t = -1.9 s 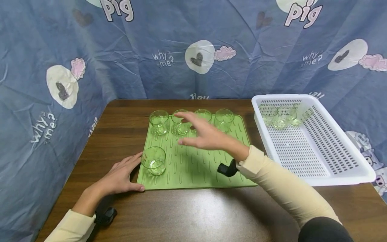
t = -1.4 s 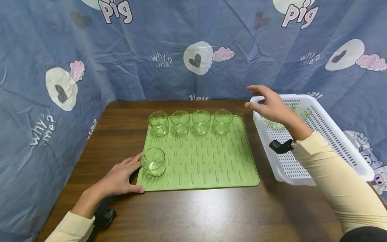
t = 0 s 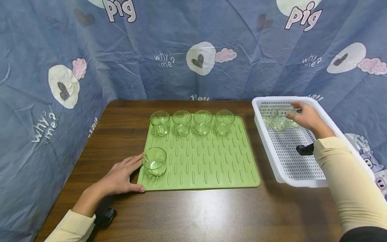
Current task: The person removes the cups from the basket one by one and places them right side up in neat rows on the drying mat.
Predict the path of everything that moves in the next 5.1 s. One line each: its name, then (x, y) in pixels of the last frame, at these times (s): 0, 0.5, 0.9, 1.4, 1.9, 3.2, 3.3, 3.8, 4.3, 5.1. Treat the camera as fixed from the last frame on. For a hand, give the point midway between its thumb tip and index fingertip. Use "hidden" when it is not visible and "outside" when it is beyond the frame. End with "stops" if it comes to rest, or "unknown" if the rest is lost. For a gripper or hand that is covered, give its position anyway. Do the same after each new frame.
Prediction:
clear green glass cup: (284, 120) (283, 120) (283, 120) (284, 122) (282, 125) (281, 126) (284, 125) (297, 118) (289, 108) (245, 116)
right hand: (282, 109) (276, 114) (277, 115) (276, 117) (275, 121) (276, 122) (277, 120) (289, 111) (279, 101) (235, 113)

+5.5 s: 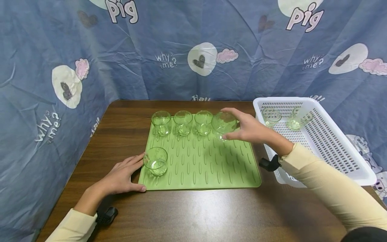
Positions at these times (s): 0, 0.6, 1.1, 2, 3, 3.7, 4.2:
clear green glass cup: (224, 126) (194, 148) (183, 155) (183, 161) stops
right hand: (215, 123) (186, 145) (176, 152) (175, 158) (175, 158) (180, 148) (195, 135)

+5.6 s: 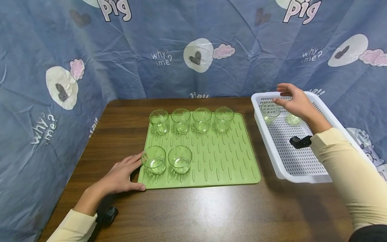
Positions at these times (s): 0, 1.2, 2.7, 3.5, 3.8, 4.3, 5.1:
clear green glass cup: (270, 113) (270, 113) (270, 113) (272, 108) (276, 104) (277, 99) (259, 105)
right hand: (268, 92) (263, 107) (262, 110) (266, 103) (268, 99) (268, 94) (250, 100)

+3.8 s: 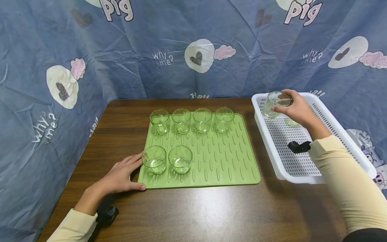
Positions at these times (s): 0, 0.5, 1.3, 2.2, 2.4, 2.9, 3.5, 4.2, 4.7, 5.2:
clear green glass cup: (277, 105) (277, 100) (260, 105) (221, 134) (217, 140) (213, 150) (208, 158) (206, 159) stops
right hand: (269, 99) (269, 94) (251, 101) (213, 133) (209, 139) (205, 148) (200, 154) (199, 156) (198, 156) (205, 148)

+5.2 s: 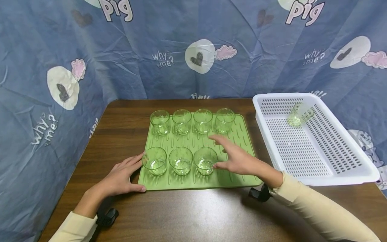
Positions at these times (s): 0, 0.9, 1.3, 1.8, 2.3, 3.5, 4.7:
right hand: (205, 150) (256, 103) (275, 99) (289, 100) (296, 106) (296, 109) (294, 105)

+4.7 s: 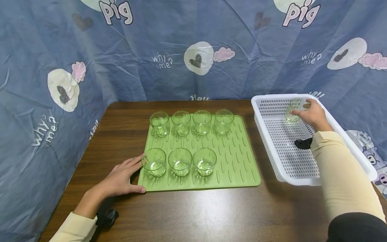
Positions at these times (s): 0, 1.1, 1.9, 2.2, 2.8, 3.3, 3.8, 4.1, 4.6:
clear green glass cup: (297, 110) (289, 105) (269, 105) (256, 115) (241, 130) (235, 149) (231, 155) (230, 157) hidden
right hand: (292, 105) (284, 100) (264, 104) (249, 113) (236, 129) (228, 147) (227, 154) (226, 155) unknown

